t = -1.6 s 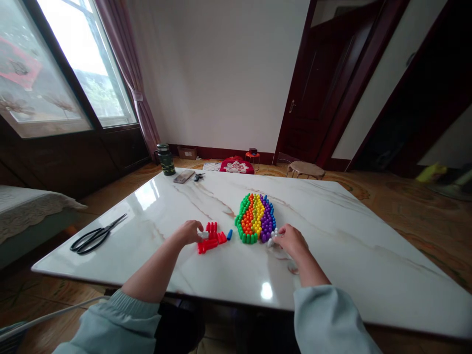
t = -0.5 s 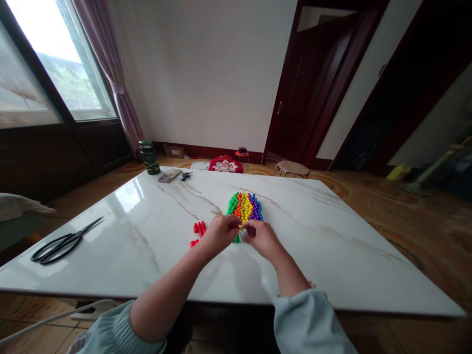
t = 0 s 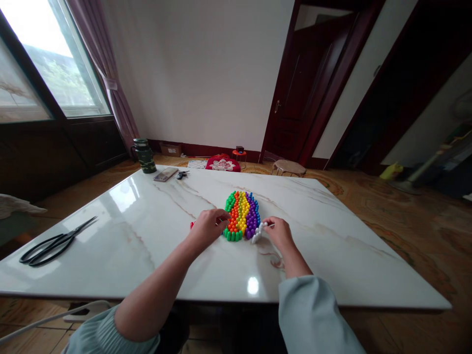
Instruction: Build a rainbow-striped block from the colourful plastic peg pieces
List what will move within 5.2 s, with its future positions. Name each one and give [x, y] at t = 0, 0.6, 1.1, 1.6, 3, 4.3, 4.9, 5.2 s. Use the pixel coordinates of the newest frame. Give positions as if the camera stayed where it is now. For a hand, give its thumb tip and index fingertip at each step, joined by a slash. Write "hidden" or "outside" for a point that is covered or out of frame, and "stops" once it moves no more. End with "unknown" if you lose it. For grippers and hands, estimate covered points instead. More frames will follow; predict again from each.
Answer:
small bunch of red pegs: [192, 246] [192, 246] [192, 246] [192, 246] [204, 242] [247, 209] [250, 215] [249, 215]
small bunch of red pegs: [206, 236] [206, 236] [206, 236] [206, 236] [206, 236] [221, 227] [214, 236] hidden
left hand: [226, 222]/[231, 221] [224, 221]/[229, 220] [204, 215]/[208, 212] [188, 234]/[204, 225] [206, 252]/[206, 230] [229, 211]/[231, 213] [211, 243]/[217, 235] [217, 234]/[216, 228]
right hand: [267, 228]/[263, 225] [270, 233]/[264, 227] [269, 230]/[263, 222] [252, 220]/[249, 214] [239, 229]/[237, 225] [245, 210]/[249, 207] [251, 208]/[253, 212] [250, 208]/[251, 211]

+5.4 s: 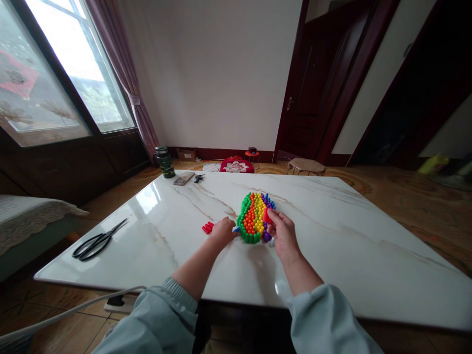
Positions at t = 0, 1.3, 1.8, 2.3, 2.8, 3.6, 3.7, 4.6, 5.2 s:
blue plastic peg: [235, 230] [280, 209] hidden hidden hidden hidden hidden hidden hidden
small bunch of red pegs: [267, 216] [291, 213] [284, 211] [276, 219] [265, 231] [248, 244] [246, 244] [241, 243] [241, 243]
small bunch of red pegs: hidden [234, 220] [231, 223] [230, 218] [233, 216] [224, 208] [224, 208] [234, 221] [246, 221]
left hand: [238, 234]/[235, 228] [238, 209]/[238, 209] [231, 211]/[233, 208] [231, 211]/[231, 207] [233, 218]/[230, 208] [221, 208]/[220, 205] [221, 208]/[221, 206] [239, 227]/[234, 213] [248, 219]/[244, 218]
right hand: [267, 209]/[269, 213] [283, 209]/[282, 209] [279, 212]/[278, 212] unknown

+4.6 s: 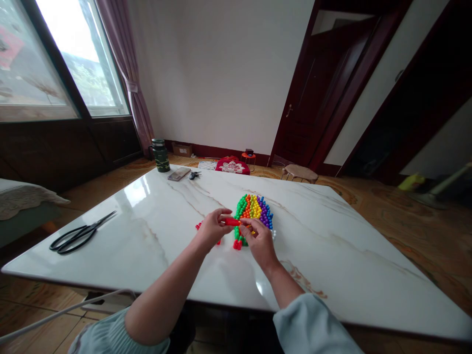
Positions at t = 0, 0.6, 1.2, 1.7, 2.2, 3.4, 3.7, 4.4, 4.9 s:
small bunch of red pegs: [232, 222] [244, 224] [250, 244] [245, 245] stops
handful of red pegs: [199, 226] [199, 226] [199, 226] [199, 226] [214, 233] [238, 236] [231, 226] [233, 226] [245, 230]
left hand: [236, 229]/[232, 214] [246, 222]/[242, 221] [226, 217]/[225, 215] [207, 221]/[210, 217] [225, 249]/[222, 228] [251, 219]/[246, 233] [237, 211]/[239, 215] [232, 221]/[235, 214] [241, 223]/[248, 226]
right hand: [243, 226]/[240, 222] [247, 221]/[249, 223] [252, 248]/[249, 248] [250, 245]/[248, 241] [247, 242]/[245, 242] [257, 222]/[255, 220] [261, 240]/[260, 237] [250, 230]/[250, 221] [249, 229]/[246, 226]

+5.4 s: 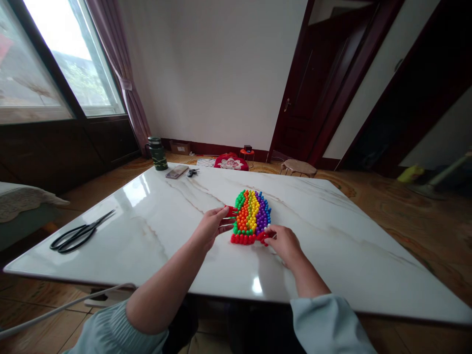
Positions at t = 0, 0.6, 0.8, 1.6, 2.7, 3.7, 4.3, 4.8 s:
handful of red pegs: [231, 212] [232, 213] [233, 214] [249, 223] [247, 242] [250, 245] stops
left hand: [231, 207]/[236, 211] [233, 208]/[237, 212] [237, 211]/[238, 214] [252, 225]/[244, 220] [241, 216]/[239, 214] unknown
right hand: [267, 240]/[263, 237] [266, 243]/[259, 238] [265, 241]/[260, 236] [254, 222]/[256, 221] [251, 245]/[250, 243] [261, 295]/[244, 282] [266, 316]/[248, 299] [262, 324]/[246, 308]

